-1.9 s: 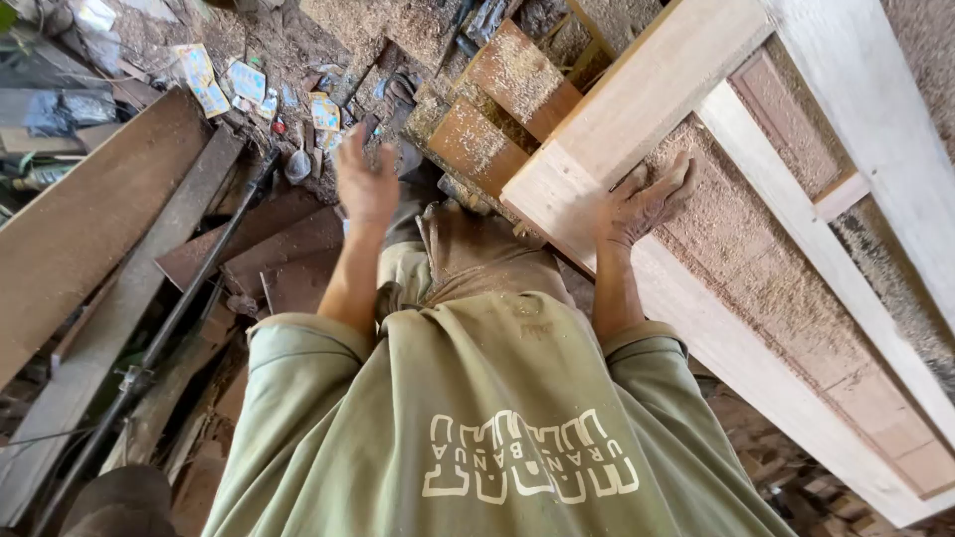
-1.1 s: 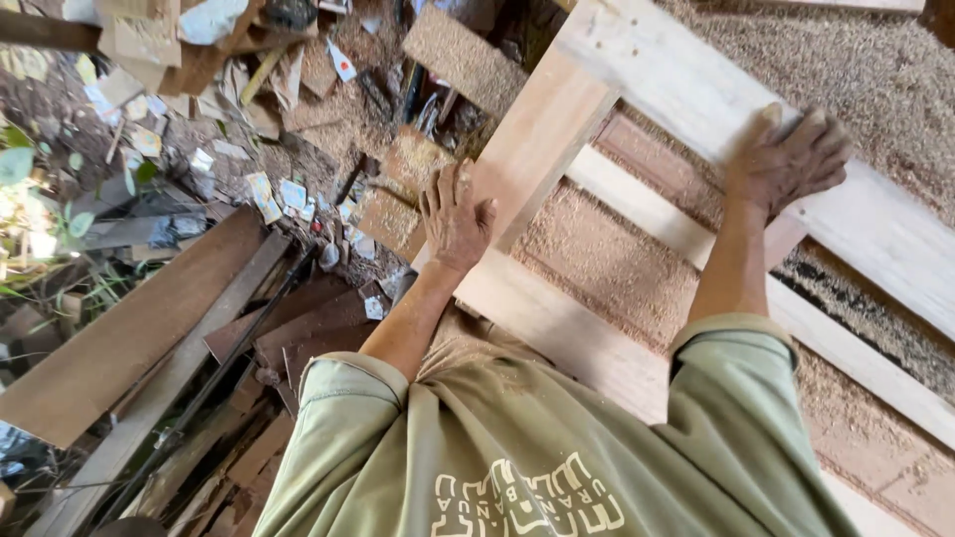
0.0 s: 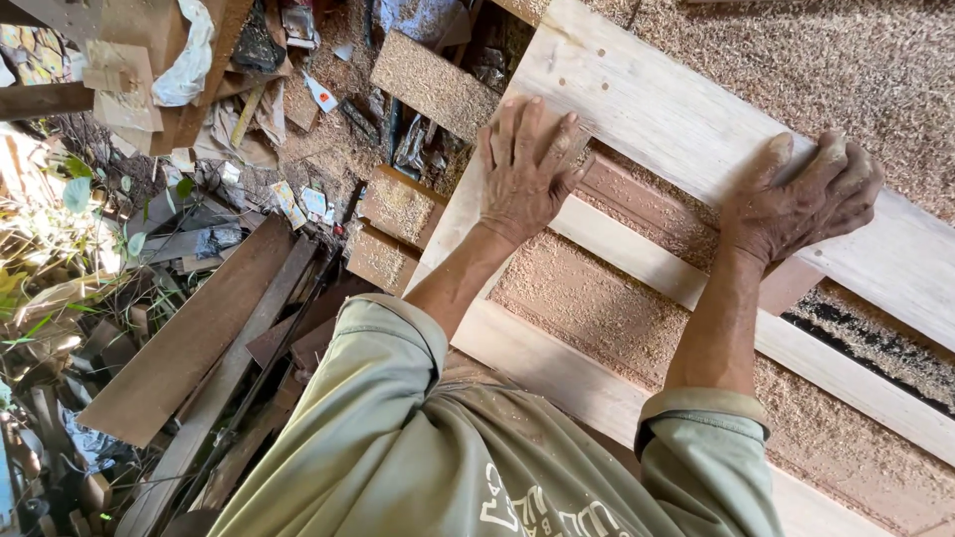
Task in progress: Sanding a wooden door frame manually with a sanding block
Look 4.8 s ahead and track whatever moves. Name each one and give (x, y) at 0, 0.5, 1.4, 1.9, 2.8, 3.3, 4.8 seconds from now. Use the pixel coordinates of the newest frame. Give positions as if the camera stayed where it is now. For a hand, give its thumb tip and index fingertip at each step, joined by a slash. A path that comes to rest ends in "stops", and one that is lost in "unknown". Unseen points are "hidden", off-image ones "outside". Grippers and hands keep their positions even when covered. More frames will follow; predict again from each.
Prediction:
small wooden sanding block: (107, 81) (107, 81) (107, 81) (107, 81) (70, 101) (89, 66) (35, 93)
left hand: (576, 167)/(574, 117) (589, 175)/(588, 123) (325, 301)/(314, 284) (244, 259)/(228, 249) (125, 149)/(91, 132) (133, 119)/(84, 103) (161, 116)/(89, 99)

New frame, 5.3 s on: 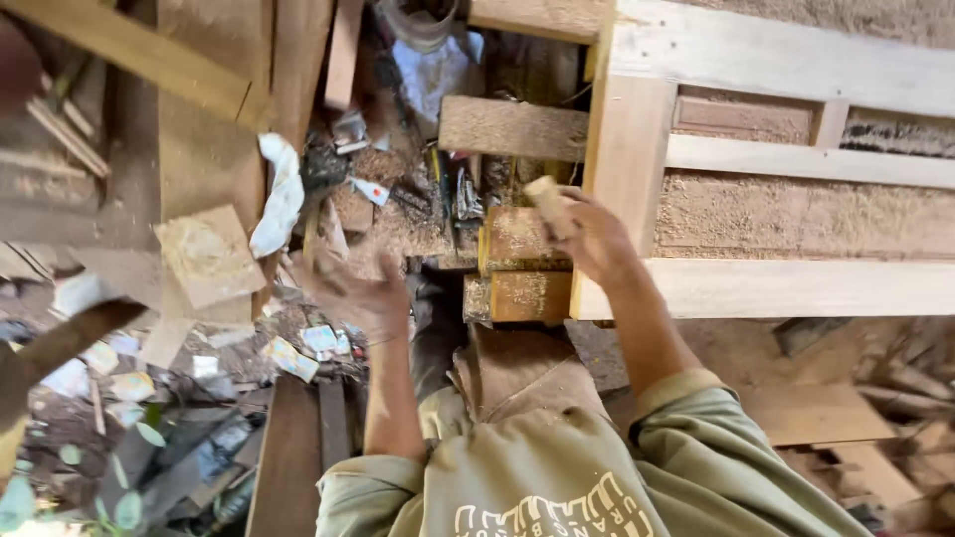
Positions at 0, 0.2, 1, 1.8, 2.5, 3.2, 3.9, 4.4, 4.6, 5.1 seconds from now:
small wooden sanding block: (551, 207) (655, 184) (685, 79) (684, 75) (677, 79) (677, 75) (668, 76) (709, 94) (711, 93) (709, 80)
left hand: (383, 242)/(314, 236) (537, 206)/(498, 176) (613, 161)/(573, 148) (612, 164)/(575, 150) (615, 161)/(576, 151) (617, 160)/(579, 149) (620, 156)/(580, 148) (614, 163)/(578, 153) stops
right hand: (559, 205)/(551, 190) (665, 189)/(663, 170) (682, 100)/(689, 79) (689, 99)/(687, 88) (682, 94)/(682, 85) (685, 96)/(682, 82) (671, 95)/(669, 85) (714, 109)/(706, 94) (716, 106)/(714, 90) (712, 88)/(711, 75)

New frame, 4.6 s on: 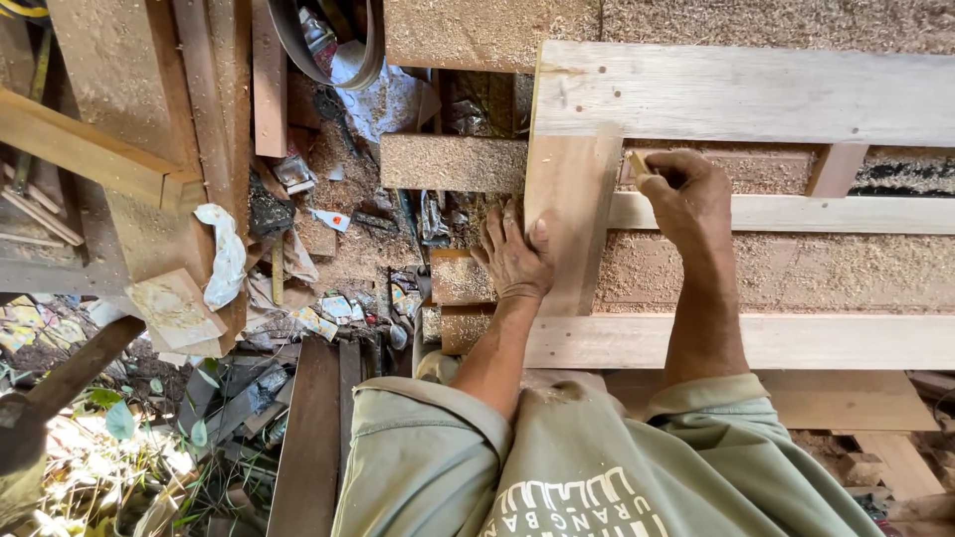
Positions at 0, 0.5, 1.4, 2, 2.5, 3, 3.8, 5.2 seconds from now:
small wooden sanding block: (640, 167) (636, 153) (602, 143) (633, 276) (673, 371) (660, 338) (595, 347) (584, 321)
left hand: (542, 224)/(512, 202) (542, 225)/(512, 203) (539, 218)/(515, 196) (529, 226)/(504, 204) (569, 258)/(528, 218) (641, 406)/(637, 358) (563, 349)/(532, 350) (564, 342)/(533, 351)
right hand: (645, 182)/(648, 160) (640, 163)/(644, 143) (613, 147)/(612, 142) (650, 283)/(632, 268) (679, 376)/(673, 355) (658, 343)/(656, 327) (610, 340)/(589, 352) (600, 318)/(579, 323)

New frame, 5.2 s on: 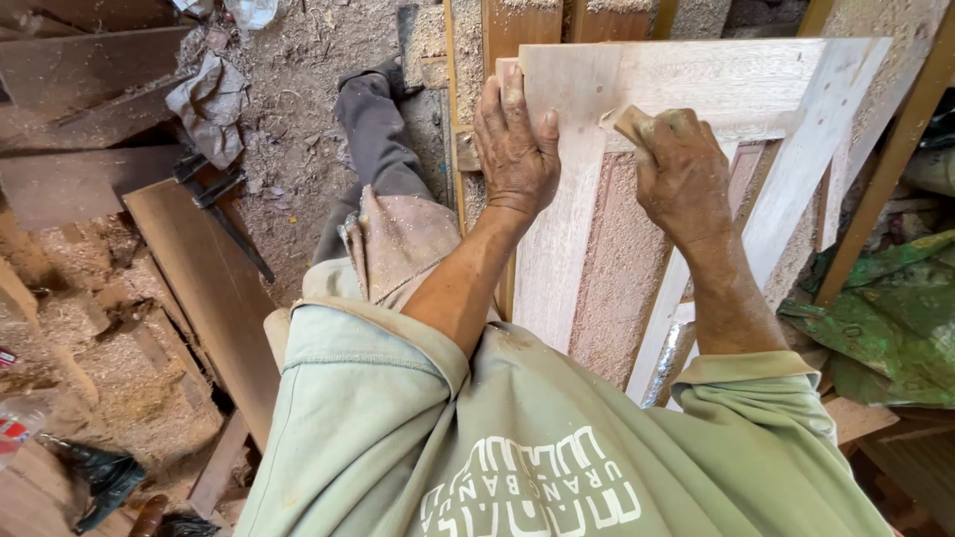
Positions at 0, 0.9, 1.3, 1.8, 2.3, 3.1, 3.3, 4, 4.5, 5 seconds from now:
small wooden sanding block: (634, 128) (646, 124) (639, 106) (635, 90) (633, 146) (622, 128) (621, 136) (652, 90) (653, 100) (657, 155)
right hand: (641, 149)/(634, 121) (657, 142)/(653, 133) (653, 122)/(632, 99) (642, 109)/(640, 91) (646, 168)/(641, 155) (629, 146)/(629, 148) (627, 165)/(624, 141) (662, 100)/(657, 92) (669, 120)/(664, 111) (671, 178)/(651, 141)

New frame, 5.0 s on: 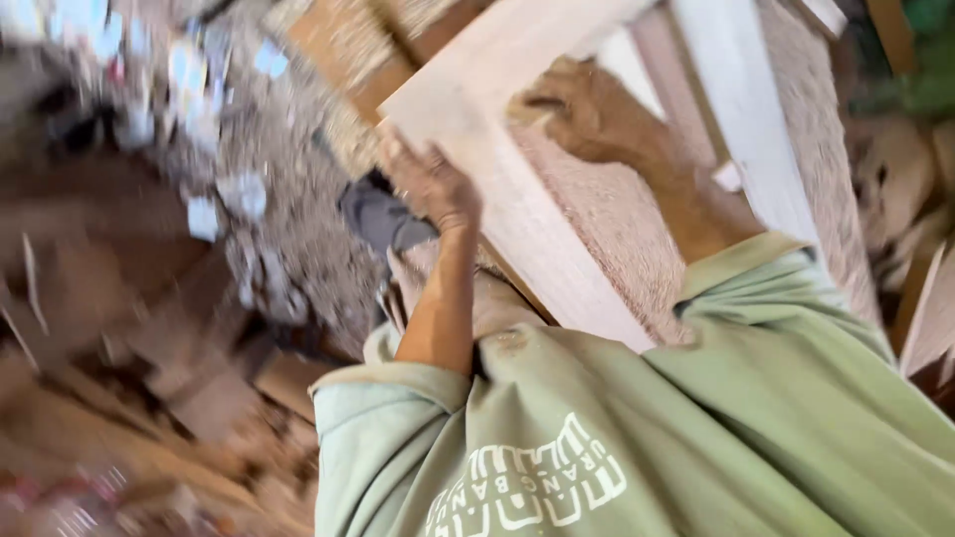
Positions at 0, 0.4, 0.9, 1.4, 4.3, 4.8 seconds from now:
small wooden sanding block: (530, 109) (572, 328) (630, 364) (618, 367) (750, 174) (754, 178)
left hand: (429, 144)/(391, 128) (425, 127)/(382, 133) (432, 130)/(383, 133) (432, 125)/(366, 132) unknown
right hand: (552, 118)/(520, 102) (579, 334)/(571, 312) (638, 371)/(638, 355) (628, 370)/(624, 354) (765, 182)/(757, 169) (770, 192)/(760, 176)

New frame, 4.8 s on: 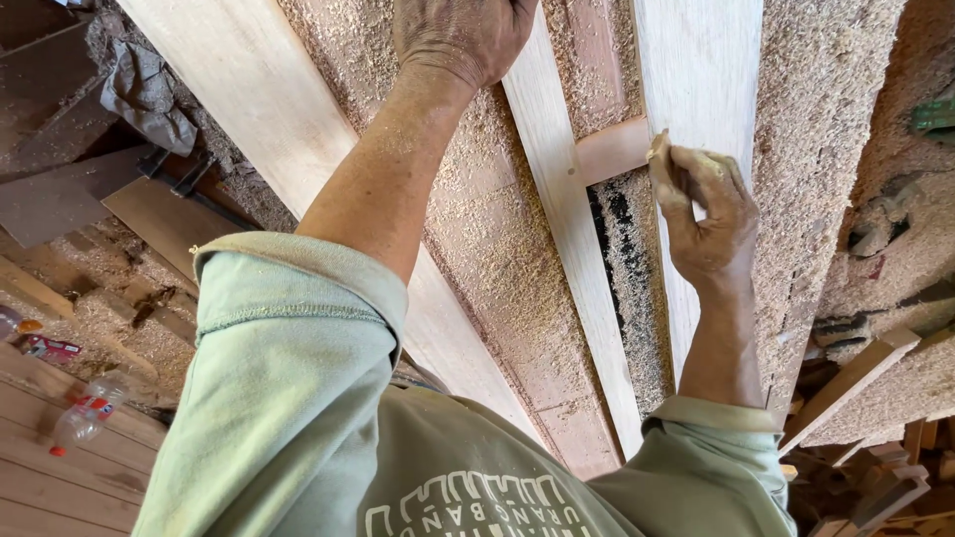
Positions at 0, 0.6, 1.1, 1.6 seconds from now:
small wooden sanding block: (660, 151) (547, 365) (448, 444) (398, 484)
right hand: (670, 182)/(671, 151) (552, 374)/(557, 344) (452, 458)/(463, 428) (397, 498)/(408, 475)

